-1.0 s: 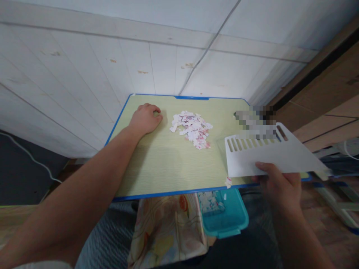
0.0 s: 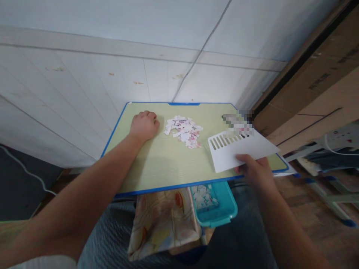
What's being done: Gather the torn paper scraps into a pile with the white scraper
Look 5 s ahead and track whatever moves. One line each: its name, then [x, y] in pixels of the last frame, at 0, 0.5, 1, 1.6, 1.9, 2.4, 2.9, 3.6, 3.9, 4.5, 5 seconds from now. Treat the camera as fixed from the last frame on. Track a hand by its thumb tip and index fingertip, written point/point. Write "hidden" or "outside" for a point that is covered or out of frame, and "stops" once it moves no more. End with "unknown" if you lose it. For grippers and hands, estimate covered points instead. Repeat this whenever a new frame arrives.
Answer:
white slotted plastic scraper: [238, 149] [232, 144] [217, 115] [193, 116] [187, 117] [188, 115] [218, 121] [221, 138] [226, 144] [206, 154] [204, 154]
pile of torn paper scraps: [184, 130] [184, 130] [184, 130] [178, 134] [178, 134] [180, 134] [181, 130] stops
left hand: [155, 121]/[155, 119] [150, 130]/[150, 127] [148, 123]/[149, 120] [143, 118]/[147, 112] [142, 117]/[146, 111] [142, 118]/[146, 113] [144, 129]/[147, 125] [136, 143]/[137, 138] [135, 136]/[134, 130] [137, 133]/[136, 127] [137, 133]/[137, 128]
right hand: [234, 155]/[238, 158] [229, 148]/[231, 153] [214, 120]/[218, 123] [193, 119]/[197, 123] [187, 121]/[191, 126] [185, 121]/[187, 126] [208, 130]/[208, 138] [215, 146]/[214, 153] [217, 151]/[215, 161] [198, 167]/[201, 179] [198, 168]/[202, 177]

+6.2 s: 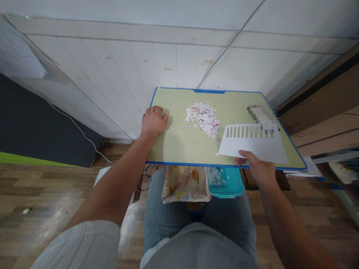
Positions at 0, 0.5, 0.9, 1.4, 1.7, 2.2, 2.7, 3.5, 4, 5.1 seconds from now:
white slotted plastic scraper: [252, 143] [251, 145] [250, 145] [251, 144] [253, 136] [226, 115] [219, 111] [211, 117] [225, 126] [242, 140]
pile of torn paper scraps: [204, 118] [204, 118] [204, 118] [204, 118] [204, 118] [198, 118] [194, 118] [192, 119] [197, 118] [197, 118]
right hand: [238, 151]/[241, 156] [242, 153]/[246, 157] [244, 155]/[248, 163] [243, 153]/[248, 162] [242, 142]/[245, 144] [216, 122]/[218, 122] [210, 121]/[210, 125] [203, 127]/[206, 131] [213, 135]/[215, 140] [228, 146]/[231, 155]

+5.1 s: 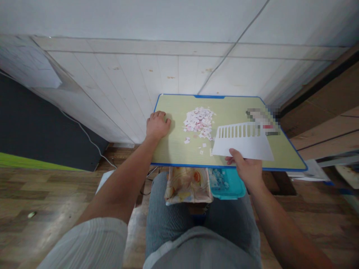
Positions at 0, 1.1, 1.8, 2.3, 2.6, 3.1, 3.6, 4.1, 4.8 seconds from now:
white slotted plastic scraper: [242, 142] [247, 146] [244, 138] [241, 137] [251, 145] [248, 146] [225, 136] [244, 141] [246, 143]
right hand: [229, 148]/[232, 157] [239, 154]/[245, 163] [231, 144]/[234, 150] [229, 145]/[233, 153] [240, 151]/[246, 155] [240, 153]/[246, 157] [217, 144]/[219, 152] [235, 149]/[240, 153] [236, 150]/[241, 153]

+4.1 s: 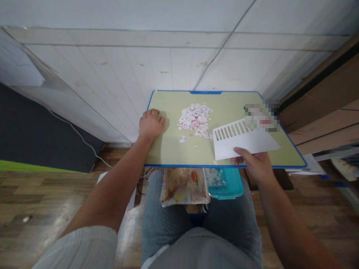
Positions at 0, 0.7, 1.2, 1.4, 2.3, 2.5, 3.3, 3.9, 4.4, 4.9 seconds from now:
white slotted plastic scraper: [242, 139] [243, 141] [244, 140] [242, 140] [245, 124] [240, 121] [239, 122] [254, 122] [253, 140] [245, 142]
right hand: [232, 148]/[237, 152] [234, 148]/[239, 152] [234, 147]/[240, 150] [234, 148]/[239, 149] [231, 132]/[234, 137] [228, 130]/[230, 134] [227, 129]/[230, 134] [237, 130]/[239, 134] [240, 146]/[244, 153] [237, 150]/[244, 158]

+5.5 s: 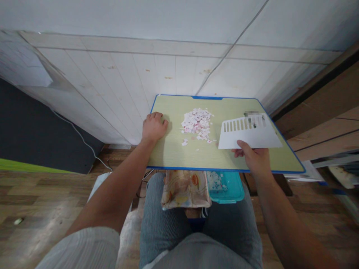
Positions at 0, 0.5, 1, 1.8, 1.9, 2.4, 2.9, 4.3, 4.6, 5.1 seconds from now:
white slotted plastic scraper: [247, 134] [240, 131] [236, 135] [245, 143] [241, 144] [243, 145] [246, 140] [206, 129] [219, 134] [228, 138]
right hand: [234, 141]/[237, 144] [228, 139]/[230, 143] [228, 143]/[230, 147] [235, 150]/[240, 158] [234, 151]/[239, 157] [236, 152]/[240, 161] [236, 147]/[240, 151] [201, 140]/[203, 149] [213, 145]/[216, 155] [221, 147]/[222, 156]

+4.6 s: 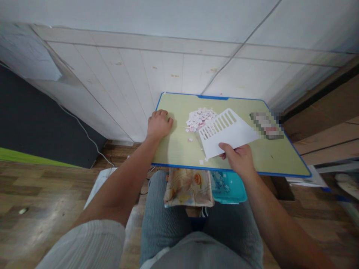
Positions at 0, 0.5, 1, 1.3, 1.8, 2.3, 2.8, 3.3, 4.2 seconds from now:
white slotted plastic scraper: [225, 134] [234, 138] [243, 139] [244, 141] [240, 141] [236, 142] [237, 142] [245, 138] [231, 128]
right hand: [218, 145]/[220, 155] [226, 147]/[227, 156] [235, 148]/[237, 156] [236, 151]/[240, 159] [231, 151]/[234, 160] [229, 150]/[233, 161] [230, 152]/[234, 163] [238, 148]/[241, 157] [219, 135]/[220, 144]

